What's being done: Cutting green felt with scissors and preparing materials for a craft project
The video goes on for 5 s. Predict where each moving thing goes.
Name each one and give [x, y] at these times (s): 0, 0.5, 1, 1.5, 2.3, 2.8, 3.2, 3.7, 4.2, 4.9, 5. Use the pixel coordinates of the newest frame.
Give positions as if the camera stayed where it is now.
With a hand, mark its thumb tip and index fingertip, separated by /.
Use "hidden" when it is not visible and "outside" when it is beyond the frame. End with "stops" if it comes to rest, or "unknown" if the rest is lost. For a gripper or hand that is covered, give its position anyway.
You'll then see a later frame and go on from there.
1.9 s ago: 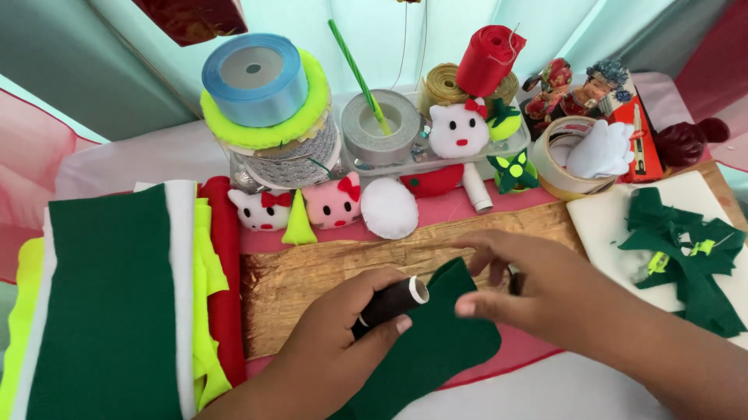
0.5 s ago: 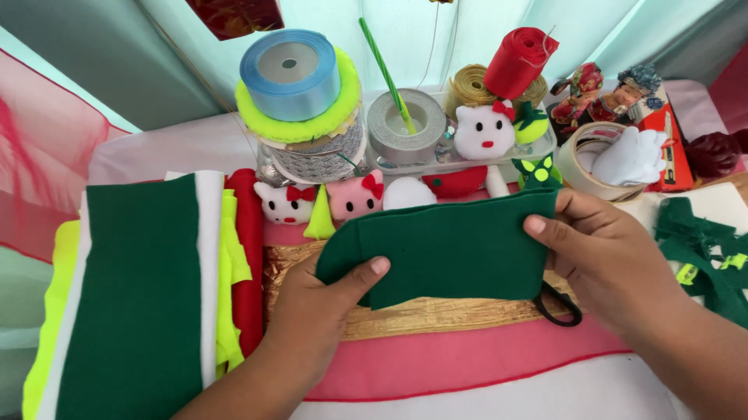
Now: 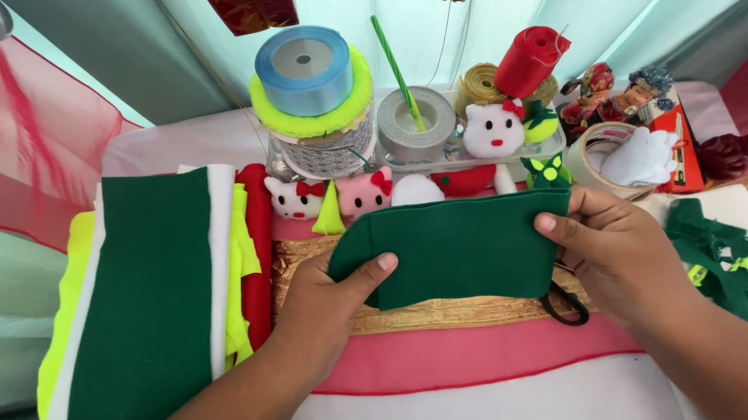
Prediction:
green felt piece with rounded end: [453, 250] [453, 254] [462, 257] [456, 267] [479, 291] [470, 281] [456, 274] [462, 263] [458, 256] [458, 248] [481, 232]
left hand: [391, 257]/[390, 242] [396, 258]/[392, 233] [411, 281]/[393, 236] [402, 268]/[394, 244] [400, 274]/[398, 285] [393, 266]/[393, 252] [379, 250]/[383, 230] [400, 287]/[426, 270] [401, 293]/[408, 231] [368, 244]/[378, 216] [356, 236]/[382, 217]
right hand: [540, 219]/[547, 223] [538, 223]/[557, 226] [543, 207]/[560, 205] [539, 214]/[539, 224] [567, 213]/[558, 210] [567, 212]/[557, 210] [533, 226]/[526, 206] [532, 264]/[530, 224] [545, 242]/[538, 193] [524, 255]/[521, 230] [548, 238]/[543, 217]

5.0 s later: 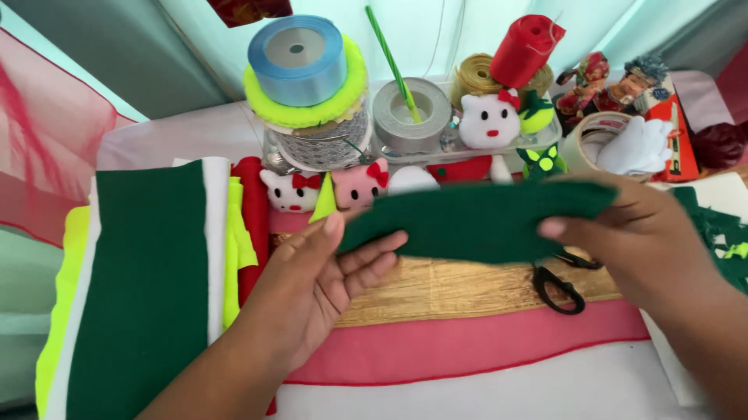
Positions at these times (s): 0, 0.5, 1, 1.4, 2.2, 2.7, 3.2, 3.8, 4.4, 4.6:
green felt piece with rounded end: [473, 222] [458, 244] [448, 272] [403, 230] [415, 233] [456, 266] [511, 339] [503, 335] stops
black thread spool: [387, 248] [387, 248] [387, 248] [387, 248] [387, 248] [387, 248] [387, 248] [455, 275] [466, 296] [478, 303]
left hand: [348, 229]/[375, 210] [381, 263]/[384, 234] [365, 253]/[371, 235] [301, 213]/[279, 167] [422, 290]/[407, 218] [467, 351]/[426, 230] [436, 334]/[463, 325] [437, 290]/[438, 242] [451, 316]/[465, 264] [455, 319]/[467, 266]
right hand: [541, 227]/[536, 206] [549, 208]/[570, 224] [526, 223]/[515, 228] [506, 270]/[494, 254] [476, 326]/[445, 279] [476, 302]/[457, 287] [535, 316]/[535, 319] [490, 291]/[476, 253] [478, 321]/[477, 309] [472, 336]/[472, 310]

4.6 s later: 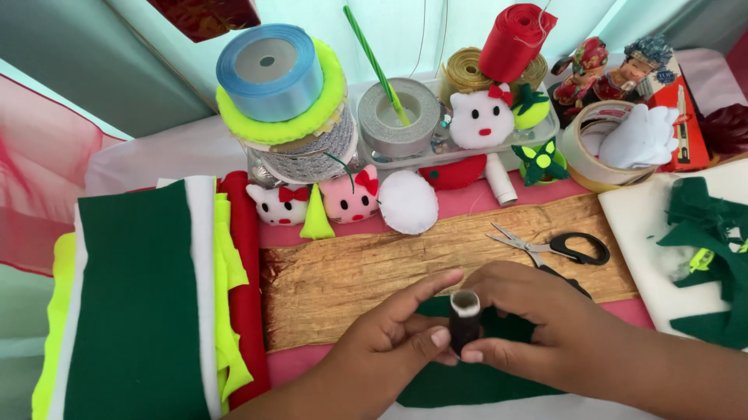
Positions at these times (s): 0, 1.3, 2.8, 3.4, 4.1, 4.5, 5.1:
black thread spool: [465, 323] [470, 333] [390, 242] [359, 254] stops
left hand: [447, 333]/[460, 275] [459, 346]/[461, 308] [370, 262]/[366, 233] [455, 342]/[443, 263] [468, 338]/[459, 352] [454, 331]/[450, 340] [401, 290]/[400, 305]
right hand: [464, 353]/[464, 323] [483, 328]/[478, 323] [745, 120]/[732, 125] [490, 297]/[483, 305] [479, 312]/[470, 315] [521, 285]/[506, 270] [563, 296]/[553, 258]

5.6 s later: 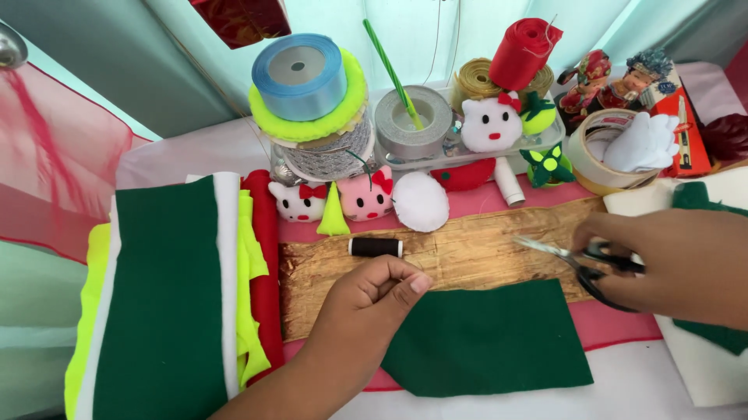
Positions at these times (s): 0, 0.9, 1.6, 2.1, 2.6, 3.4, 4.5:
black-handled scissors: [575, 259] [513, 326] [500, 324] [558, 245] [566, 254] stops
left hand: [426, 277]/[428, 288] [421, 272]/[426, 282] [425, 272]/[429, 283] [419, 272]/[425, 278] [414, 268]/[421, 273] [410, 258]/[414, 270] [409, 263]/[412, 272]
right hand: [600, 274]/[588, 253] [515, 339]/[492, 336] [493, 343]/[481, 328] [571, 264]/[547, 232] [486, 278]/[479, 262] [494, 209]/[493, 205] unknown

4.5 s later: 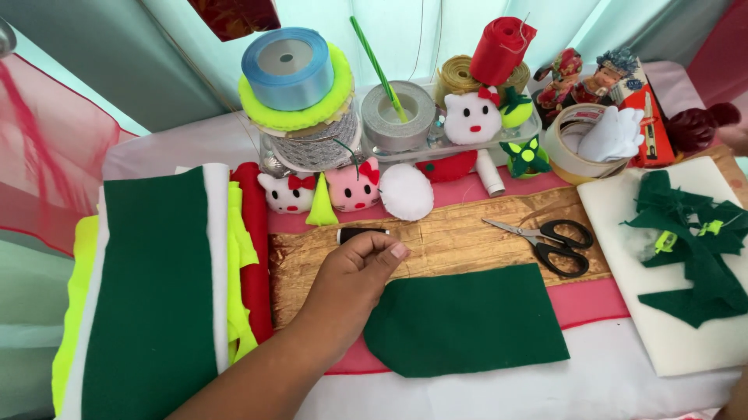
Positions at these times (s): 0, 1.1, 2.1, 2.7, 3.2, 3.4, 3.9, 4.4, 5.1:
green stick pen: [379, 69] [379, 69] [370, 30] [296, 53] outside outside [410, 90] [408, 93] [399, 23]
blue ribbon roll: [288, 69] [288, 69] [288, 69] [290, 74] [352, 18] [413, 37] [401, 92] [398, 93] [406, 98]
left hand: [402, 247]/[405, 256] [429, 267]/[431, 274] [420, 264]/[420, 277] [421, 268]/[421, 283] [419, 266]/[419, 280] [423, 270]/[422, 282] stops

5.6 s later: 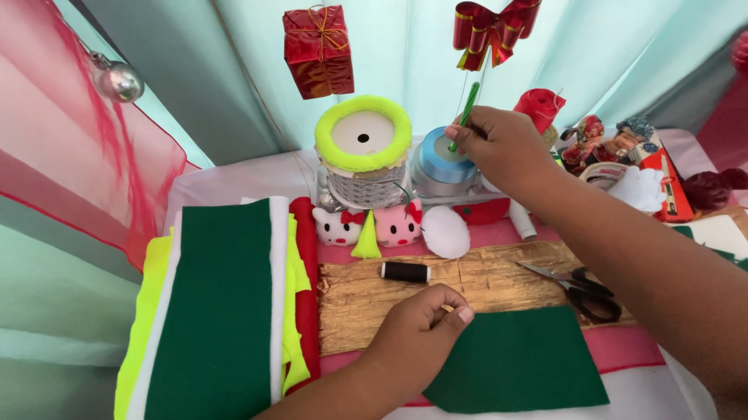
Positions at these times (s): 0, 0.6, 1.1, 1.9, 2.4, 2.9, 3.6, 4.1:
sewing needle: [559, 93] hidden hidden [528, 295] [488, 322] [492, 320] [500, 324] [500, 324]
left hand: [467, 310]/[467, 323] [466, 310]/[465, 323] [465, 310]/[465, 322] [467, 304]/[466, 317] [488, 330]/[485, 340] [485, 326]/[484, 337] [489, 333]/[488, 342] [489, 333]/[487, 344]
right hand: [450, 128]/[473, 149] [554, 85]/[561, 68] [555, 94]/[556, 98] [539, 264]/[526, 276] [496, 319]/[483, 316] [530, 293]/[527, 301] [532, 306]/[518, 295] [522, 313]/[518, 307]

